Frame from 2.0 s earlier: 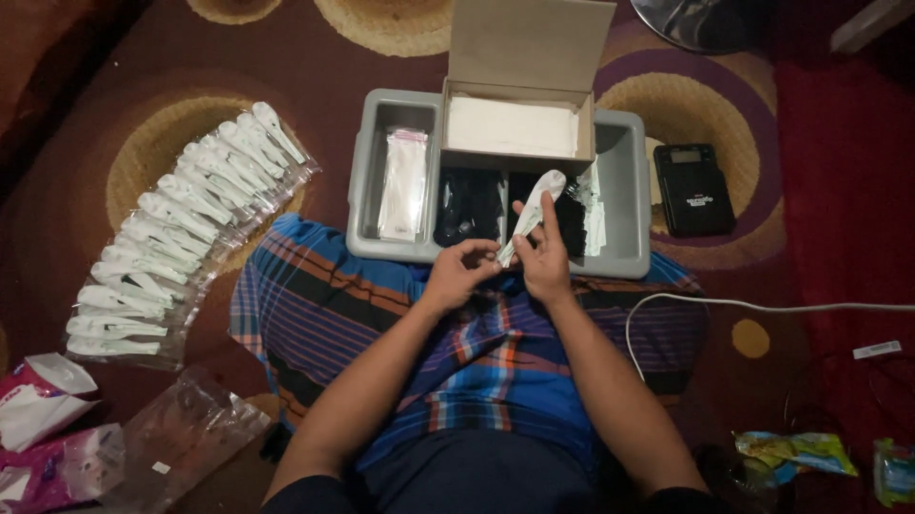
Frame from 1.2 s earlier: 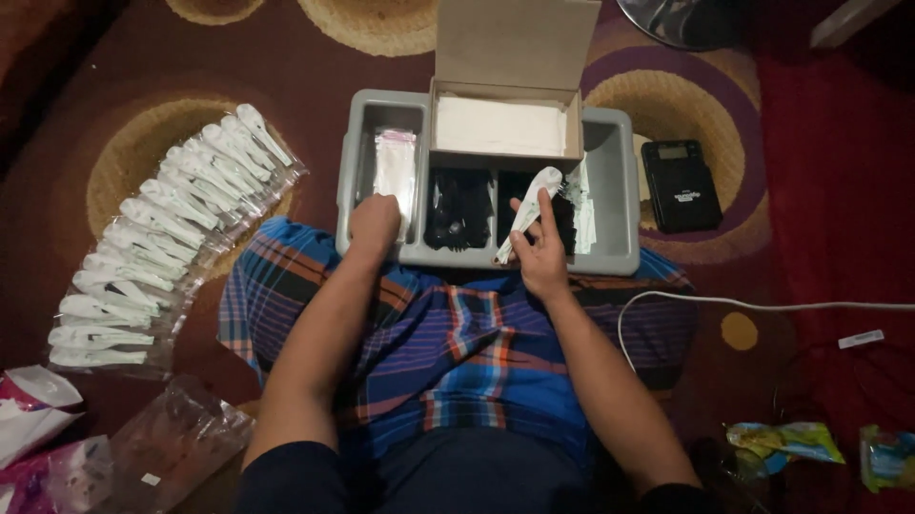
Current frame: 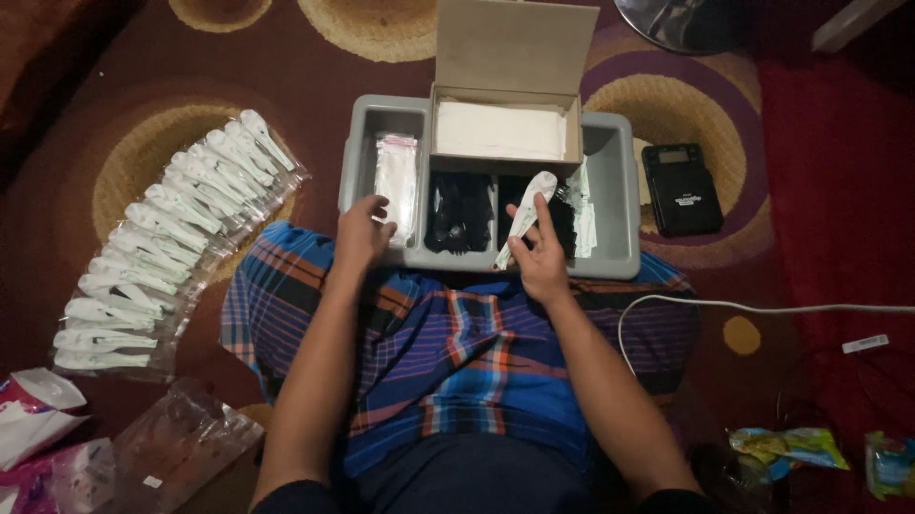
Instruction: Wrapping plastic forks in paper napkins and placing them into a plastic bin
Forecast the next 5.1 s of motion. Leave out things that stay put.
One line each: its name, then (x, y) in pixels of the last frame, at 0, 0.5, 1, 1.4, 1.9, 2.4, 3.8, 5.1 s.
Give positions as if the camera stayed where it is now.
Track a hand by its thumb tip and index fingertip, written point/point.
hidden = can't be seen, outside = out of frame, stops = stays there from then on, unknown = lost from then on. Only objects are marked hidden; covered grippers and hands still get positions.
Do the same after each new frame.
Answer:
napkin-wrapped cutlery bundle: (526, 216) (517, 220) (528, 215) (525, 217) (511, 225) (492, 239) (462, 268) (454, 272)
clear plastic sleeve: (396, 190) (474, 259) (486, 268) (479, 228) (463, 231) (474, 282) (413, 215) (427, 209)
left hand: (393, 229)/(387, 202) (483, 258)/(477, 233) (493, 279)/(488, 248) (457, 236)/(445, 218) (449, 240)/(428, 204) (452, 269)/(468, 233) (403, 223)/(396, 213) (433, 239)/(424, 222)
right hand: (512, 240)/(543, 195) (512, 243)/(530, 199) (519, 237)/(544, 196) (512, 241)/(541, 193) (502, 255)/(524, 201) (493, 267)/(497, 214) (468, 292)/(459, 238) (461, 294)/(447, 250)

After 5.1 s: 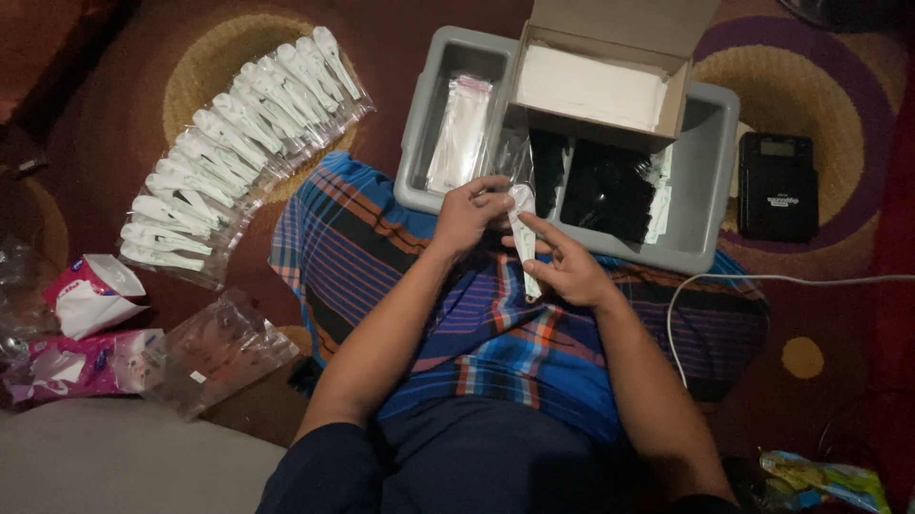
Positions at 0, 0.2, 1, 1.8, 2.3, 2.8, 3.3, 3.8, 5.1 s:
napkin-wrapped cutlery bundle: (525, 237) (526, 236) (530, 226) (525, 217) (505, 193) (506, 189) (506, 185) (505, 184) (502, 177)
left hand: (509, 199)/(502, 179) (513, 204)/(507, 182) (524, 223)/(517, 194) (522, 224)/(512, 207) (508, 198)/(491, 182) (514, 203)/(495, 185) (527, 219)/(510, 207) (517, 197)/(505, 209) (525, 217)/(518, 214)
right hand: (528, 260)/(522, 213) (529, 260)/(525, 214) (533, 254)/(564, 190) (531, 247)/(565, 189) (524, 246)/(523, 243) (526, 240)/(522, 243) (526, 243)/(523, 248) (527, 240)/(525, 245) (528, 240)/(532, 244)

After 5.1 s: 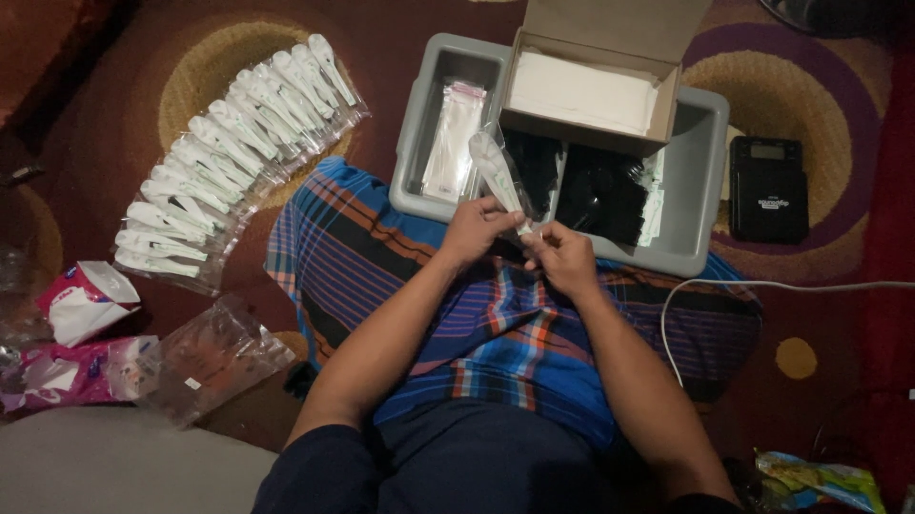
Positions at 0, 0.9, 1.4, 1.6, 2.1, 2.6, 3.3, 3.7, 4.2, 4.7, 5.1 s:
napkin-wrapped cutlery bundle: (499, 177) (490, 179) (492, 175) (493, 176) (420, 146) (260, 76) (241, 78) (241, 80) (237, 73) hidden hidden
clear plastic sleeve: (500, 178) (495, 186) (496, 183) (498, 183) (430, 155) (267, 85) (248, 85) (248, 87) (244, 82) hidden hidden
left hand: (522, 216)/(515, 214) (521, 215)/(510, 222) (522, 215)/(510, 219) (525, 222)/(512, 220) (469, 178)/(455, 177) (323, 107)/(314, 103) (298, 110)/(277, 100) (290, 109)/(278, 105) (437, 217)/(435, 222) (483, 278)/(458, 263) (496, 272)/(476, 245)
right hand: (526, 240)/(529, 243) (522, 239)/(533, 225) (523, 236)/(530, 235) (522, 237)/(529, 237) (505, 257)/(507, 250) (483, 278)/(481, 256) (473, 276)/(473, 259) (460, 274)/(464, 254) (450, 281)/(475, 277) (452, 298)/(475, 277) (452, 292)/(476, 264)

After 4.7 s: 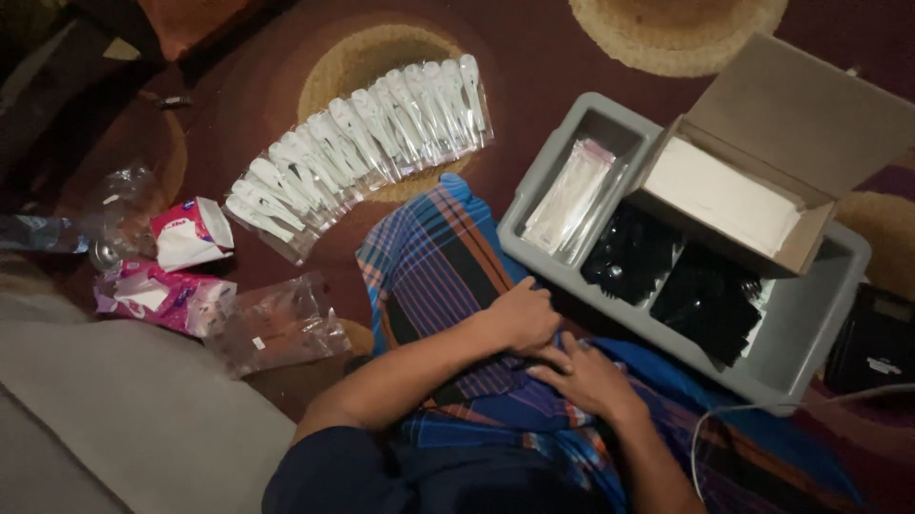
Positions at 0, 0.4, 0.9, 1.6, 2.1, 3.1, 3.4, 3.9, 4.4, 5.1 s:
left hand: (560, 356)/(538, 329) (576, 356)/(562, 318) (574, 346)/(556, 316) (569, 341)/(570, 317) (612, 315)/(574, 314) (568, 304)/(533, 303) stops
right hand: (527, 370)/(552, 352) (528, 365)/(557, 338) (547, 357)/(571, 329) (566, 354)/(596, 344) (570, 359)/(596, 335) (560, 357)/(587, 333) (565, 341)/(592, 328) (616, 341)/(616, 345) (713, 225)/(720, 208) (724, 222)/(723, 215)

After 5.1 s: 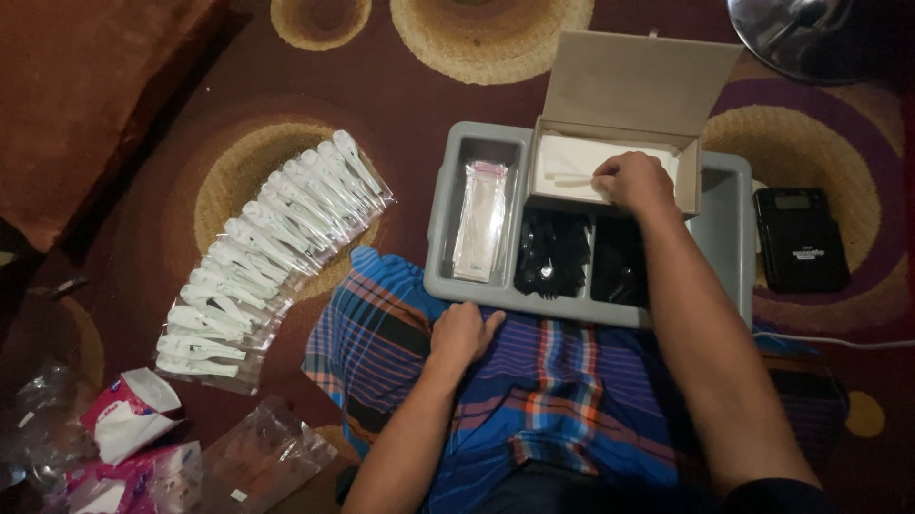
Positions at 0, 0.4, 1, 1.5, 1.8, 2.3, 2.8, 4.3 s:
white paper napkin: (589, 167) (586, 166) (580, 170) (599, 157) (629, 203) (582, 324) (539, 291) (485, 266)
left hand: (505, 315)/(475, 327) (503, 319)/(472, 327) (505, 318)/(474, 329) (502, 326)/(481, 331) (568, 322)/(542, 260) (571, 318)/(566, 307) (523, 292)/(521, 284) (473, 266)/(470, 259)
right hand: (600, 186)/(597, 180) (599, 181)/(597, 179) (583, 180)/(582, 177) (642, 148)/(643, 141) (683, 194)/(669, 179) (614, 301)/(607, 299) (627, 300)/(631, 289) (572, 307)/(588, 301)

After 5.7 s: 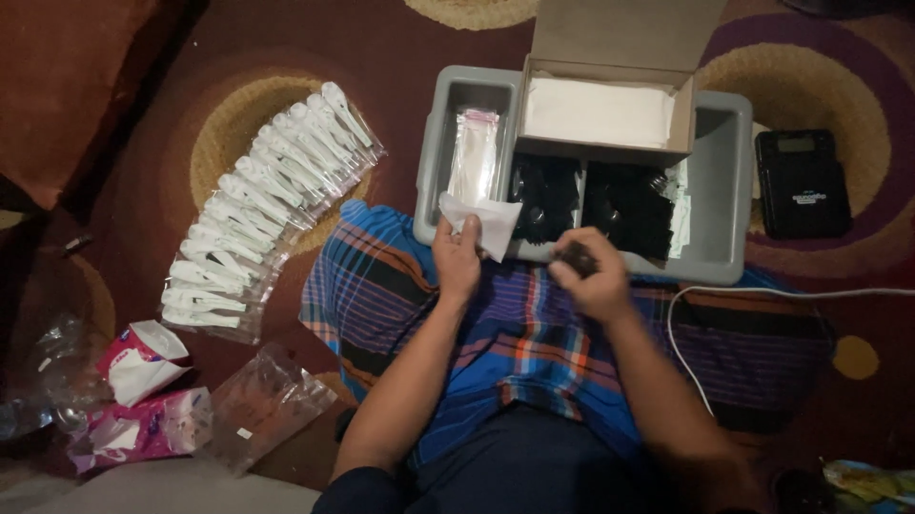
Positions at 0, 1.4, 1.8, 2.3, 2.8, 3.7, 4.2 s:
white paper napkin: (482, 223) (521, 218) (527, 225) (518, 226) (528, 245) (523, 232) (532, 238)
black plastic fork: (575, 260) (533, 237) (532, 233) (527, 235) (527, 245) (537, 255) (534, 255)
left hand: (470, 215)/(468, 208) (531, 224)/(512, 201) (531, 215)/(508, 192) (510, 193)/(499, 174) (528, 214)/(537, 195) (488, 191)/(473, 169) (534, 218)/(514, 192)
right hand: (551, 265)/(558, 252) (562, 254)/(545, 262) (536, 263)/(537, 263) (531, 271)/(535, 269) (531, 270)/(534, 265) stops

